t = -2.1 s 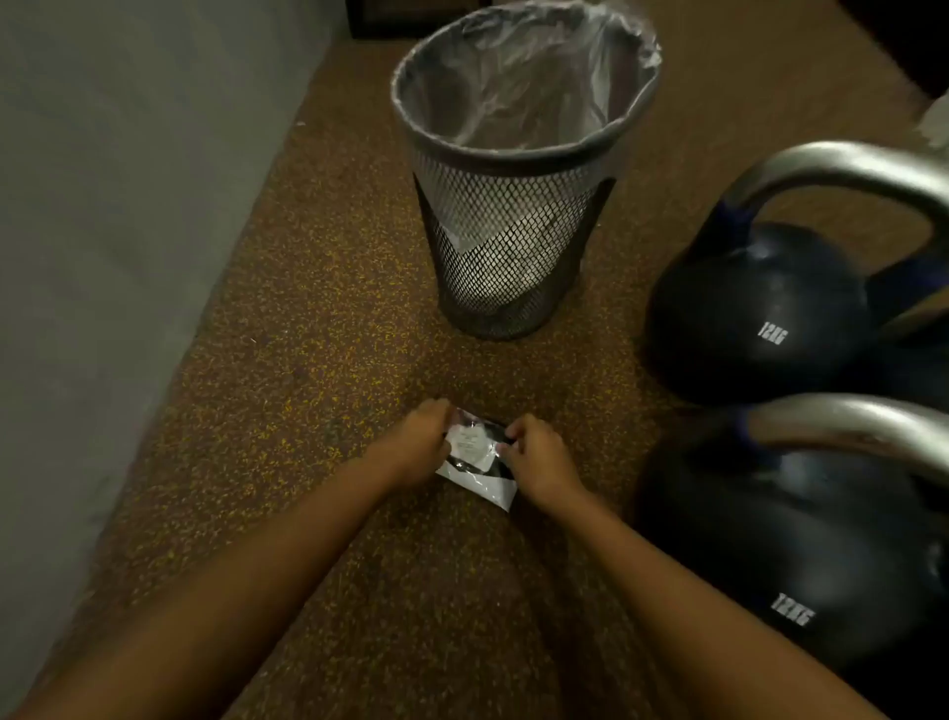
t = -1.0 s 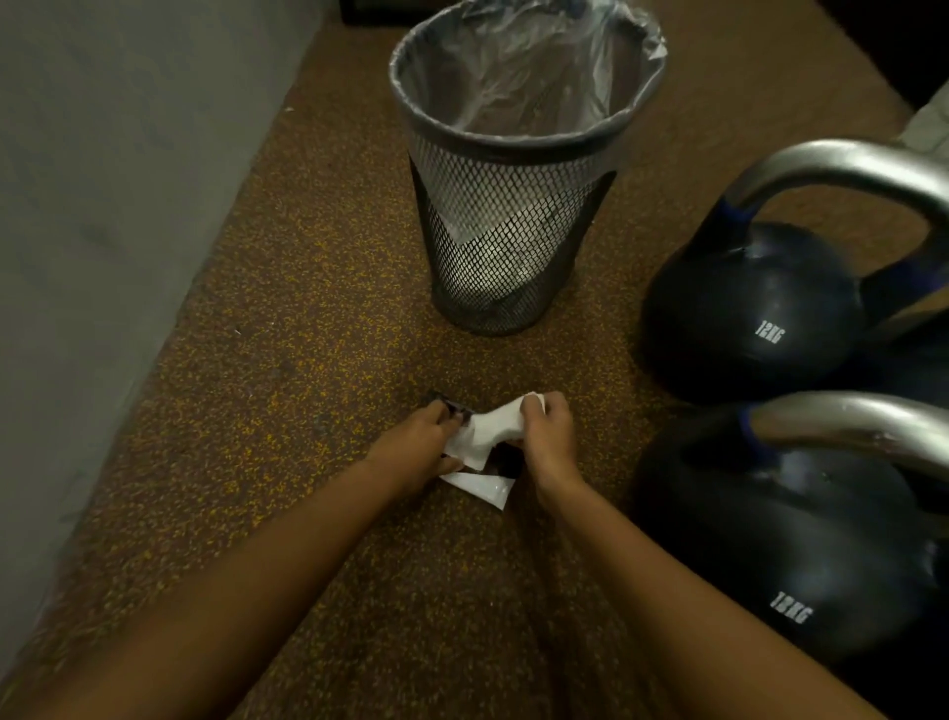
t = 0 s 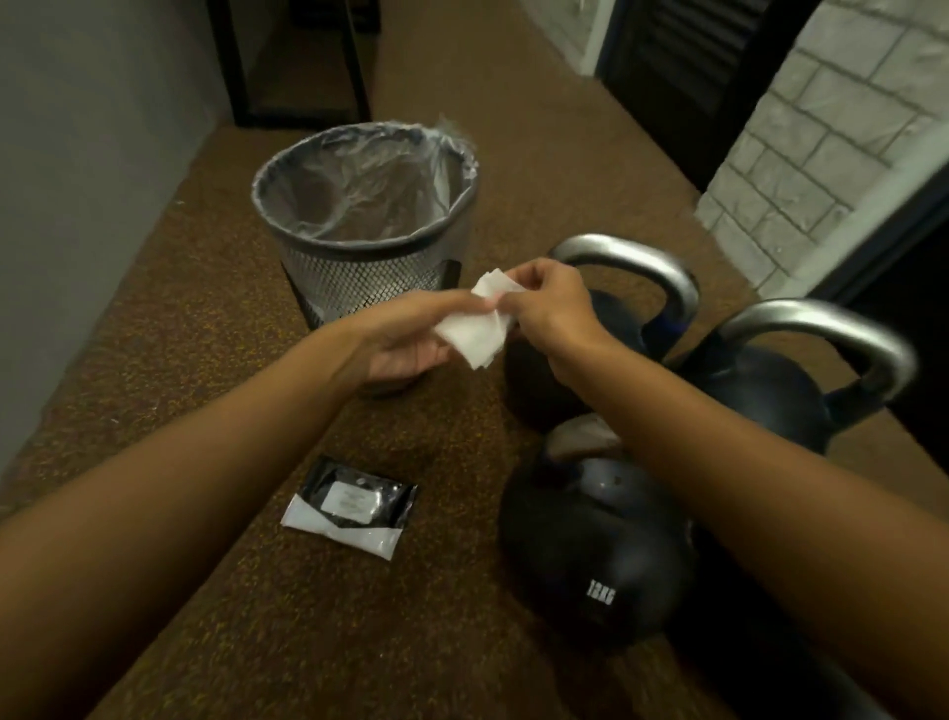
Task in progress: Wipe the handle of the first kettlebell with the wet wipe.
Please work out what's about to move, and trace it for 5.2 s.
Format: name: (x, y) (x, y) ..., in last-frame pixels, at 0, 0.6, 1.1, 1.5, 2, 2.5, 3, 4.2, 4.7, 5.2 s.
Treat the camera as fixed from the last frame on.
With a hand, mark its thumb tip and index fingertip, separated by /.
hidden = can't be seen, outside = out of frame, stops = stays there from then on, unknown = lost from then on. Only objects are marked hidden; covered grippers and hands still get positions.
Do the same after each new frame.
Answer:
white wet wipe: (479, 322) (525, 263) (546, 269) (548, 271) (554, 267) (549, 248) (569, 253) (580, 248) (600, 247) (567, 255)
left hand: (492, 308)/(507, 306) (522, 257)/(518, 246) (538, 266)/(545, 241) (563, 285)/(542, 244) (561, 271)/(549, 238) (547, 237)/(562, 255) (560, 219)/(578, 257) (576, 271)/(571, 221) (588, 271)/(592, 220) (557, 249)/(567, 226)
right hand: (500, 294)/(498, 279) (655, 284)/(684, 231) (646, 299)/(677, 247) (645, 306)/(676, 247) (645, 303)/(678, 249) (632, 293)/(678, 246) (631, 291)/(675, 246) (631, 293)/(677, 249) (640, 283)/(671, 251) (677, 261)/(662, 272)

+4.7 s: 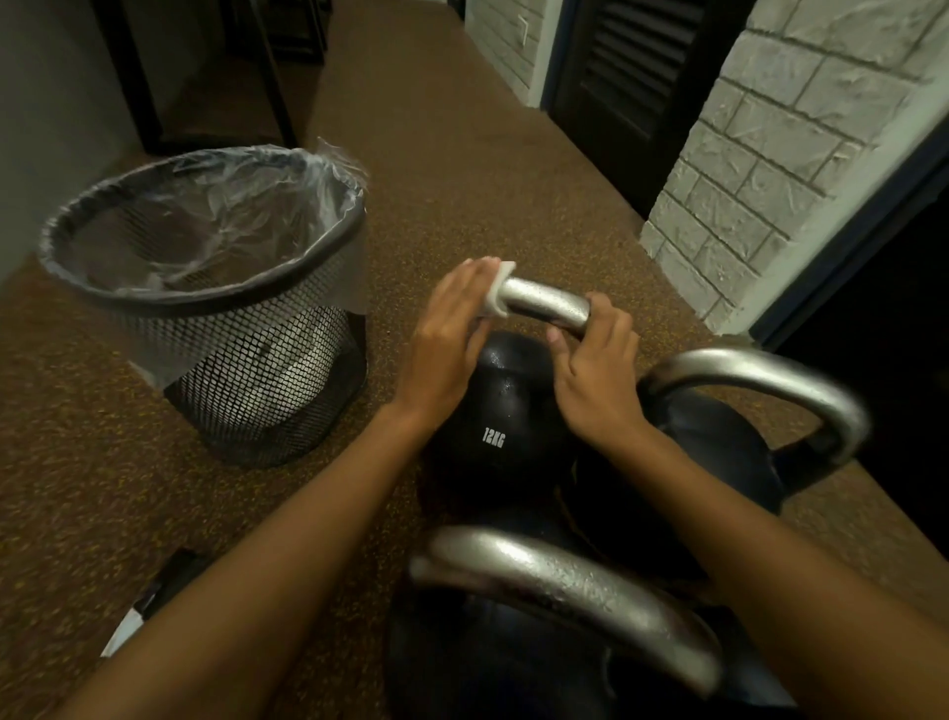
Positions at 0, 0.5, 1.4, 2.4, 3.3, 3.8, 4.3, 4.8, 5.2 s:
white wet wipe: (498, 288) (460, 299) (498, 273) (531, 280) (458, 310) (504, 285) (532, 293) (516, 293) (505, 293)
left hand: (490, 316)/(489, 257) (447, 292)/(462, 263) (483, 254)/(496, 287) (517, 272)/(527, 267) (447, 288)/(464, 273) (502, 257)/(495, 292) (534, 249)/(533, 277) (502, 274)/(521, 269) (491, 285)/(506, 261)
right hand: (551, 329)/(586, 291) (590, 303)/(579, 315) stops

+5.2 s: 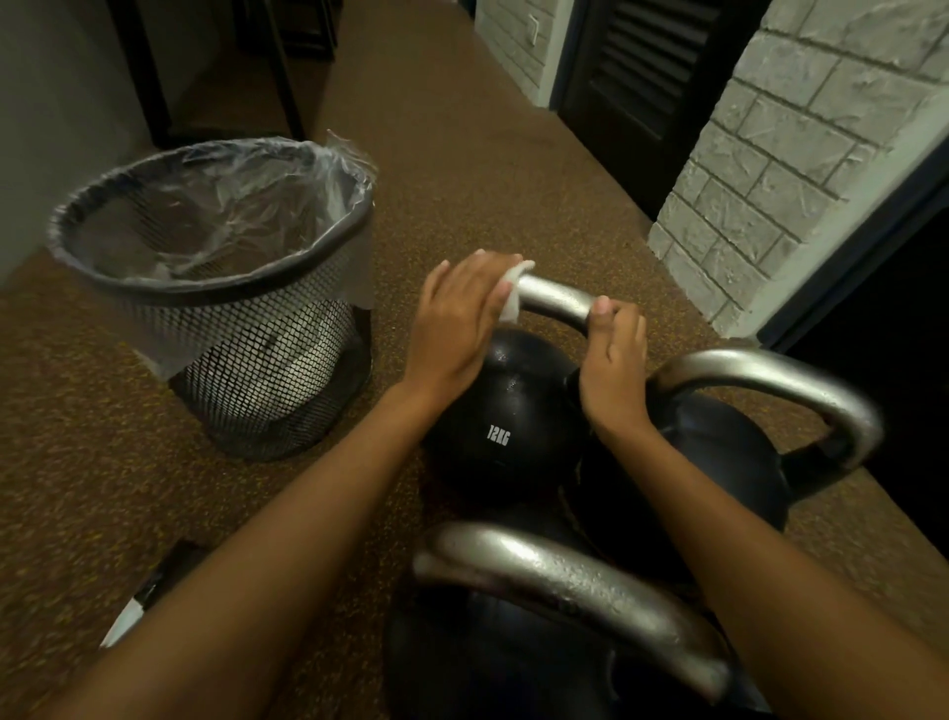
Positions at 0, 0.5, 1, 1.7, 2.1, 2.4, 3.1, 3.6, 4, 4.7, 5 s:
white wet wipe: (513, 290) (458, 313) (456, 321) (466, 303) (505, 283) (471, 281) (503, 276) (522, 281) (509, 286) (558, 303) (511, 273)
left hand: (499, 281)/(515, 258) (457, 324)/(441, 277) (482, 322)/(447, 305) (468, 297)/(462, 264) (500, 241)/(524, 266) (471, 254)/(491, 280) (508, 253)/(500, 285) (519, 238)/(519, 265) (495, 263)/(505, 268) (550, 279)/(554, 269) (499, 244)/(504, 280)

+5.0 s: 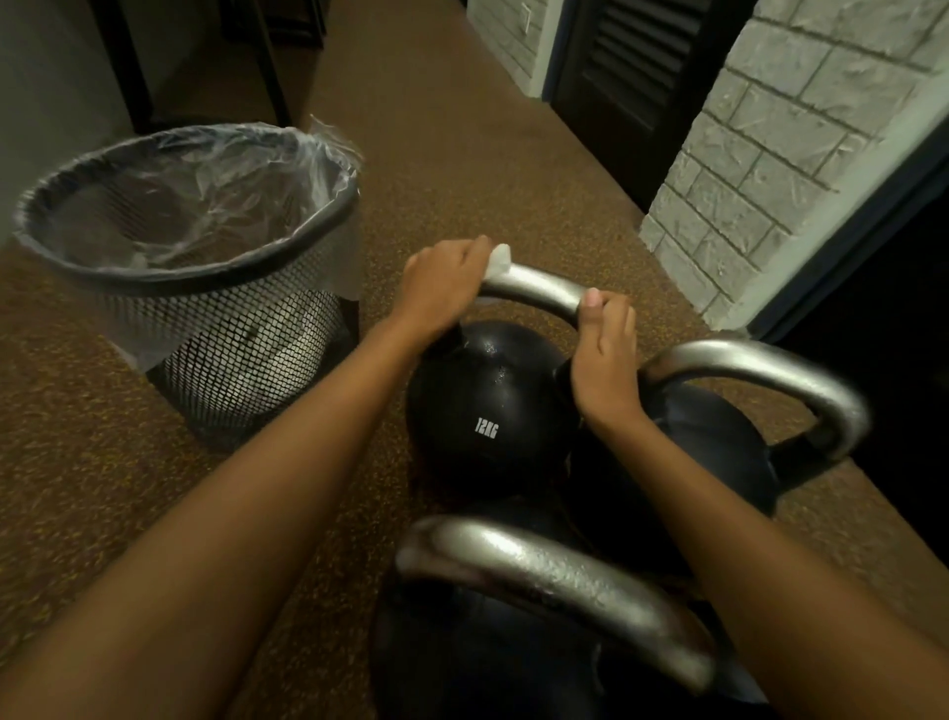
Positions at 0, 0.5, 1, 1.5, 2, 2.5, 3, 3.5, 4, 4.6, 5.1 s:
white wet wipe: (498, 263) (509, 273) (489, 282) (444, 305) (440, 312) (469, 255) (491, 258) (537, 267) (522, 281) (523, 288) (434, 309)
left hand: (486, 233)/(492, 270) (494, 245)/(503, 257) (478, 299)/(478, 247) (454, 317)/(424, 266) (443, 307)/(428, 275) (476, 241)/(482, 284) (501, 241)/(488, 277) (540, 252)/(528, 269) (522, 285)/(523, 252) (509, 256)/(523, 247) (421, 283)/(441, 285)

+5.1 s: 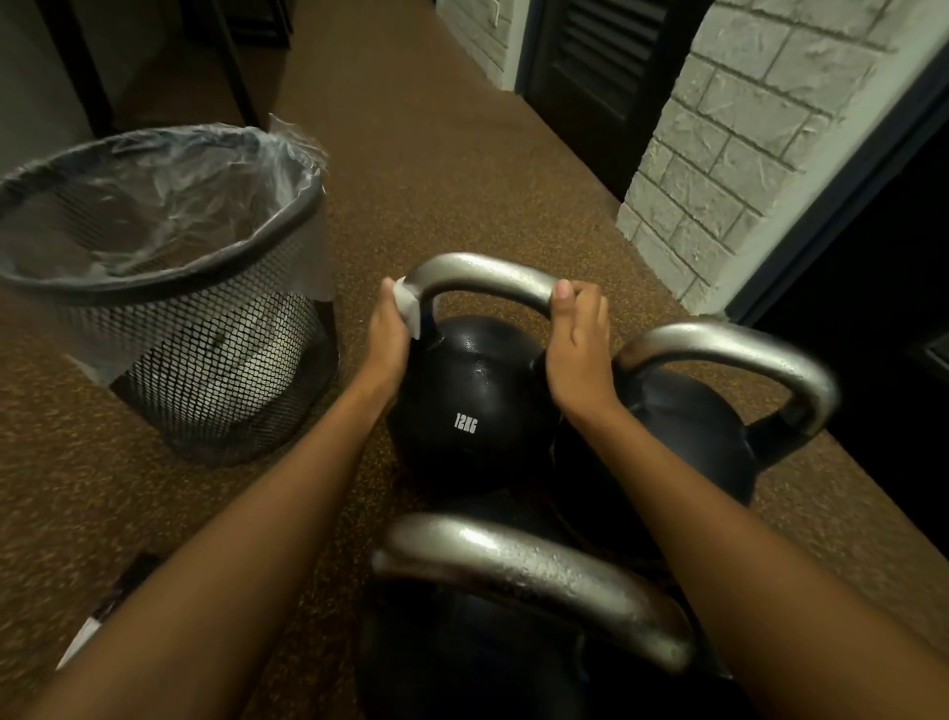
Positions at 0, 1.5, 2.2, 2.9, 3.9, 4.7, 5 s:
white wet wipe: (408, 306) (525, 266) (486, 252) hidden (483, 248) (411, 278) (402, 305)
left hand: (393, 280)/(414, 282) (523, 255)/(525, 262) (487, 219)/(474, 257) (507, 230)/(492, 264) (480, 235)/(479, 264) (414, 248)/(438, 279) (399, 277)/(440, 299)

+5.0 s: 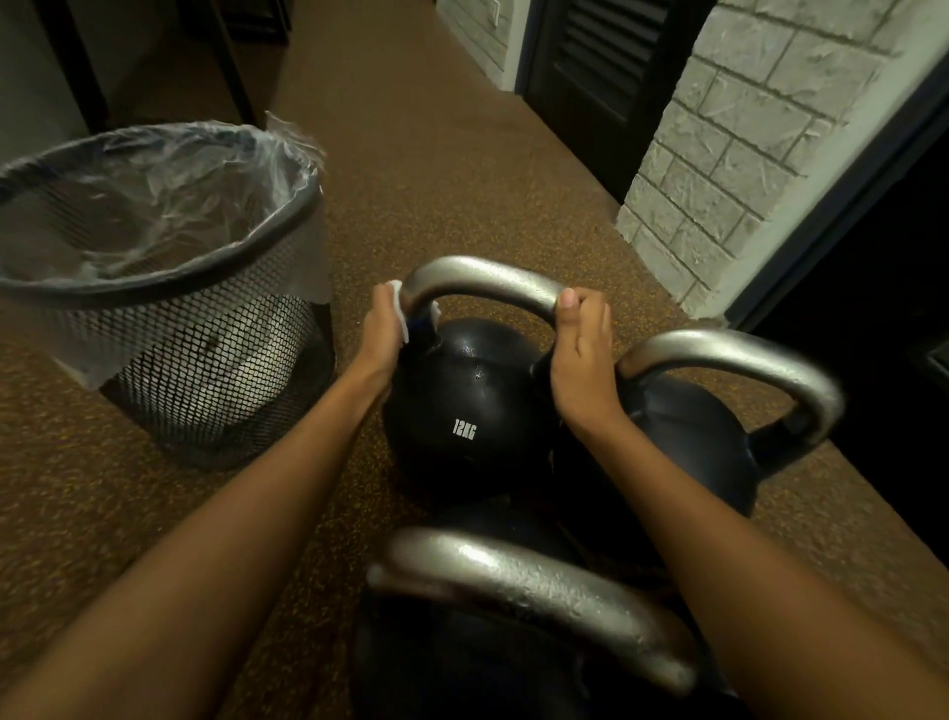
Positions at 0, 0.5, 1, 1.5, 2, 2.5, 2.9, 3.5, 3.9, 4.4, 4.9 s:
white wet wipe: (400, 309) (429, 289) (496, 270) (546, 293) (518, 290) (505, 281) (495, 275) (481, 265) (504, 269) (576, 305) (562, 306)
left hand: (397, 280)/(439, 303) (432, 291)/(417, 248) (500, 256)/(512, 238) (571, 301)/(547, 182) (478, 235)/(486, 264) (465, 224)/(474, 253) (456, 224)/(469, 252) stops
right hand: (565, 299)/(551, 303) (566, 299)/(554, 304) (567, 292)/(554, 303) (563, 268)/(560, 248) (531, 297)/(527, 263) (496, 254)/(502, 274) (483, 294)/(479, 247) (485, 238)/(489, 271) (512, 241)/(511, 269) (589, 297)/(572, 294) (574, 300)/(560, 278)

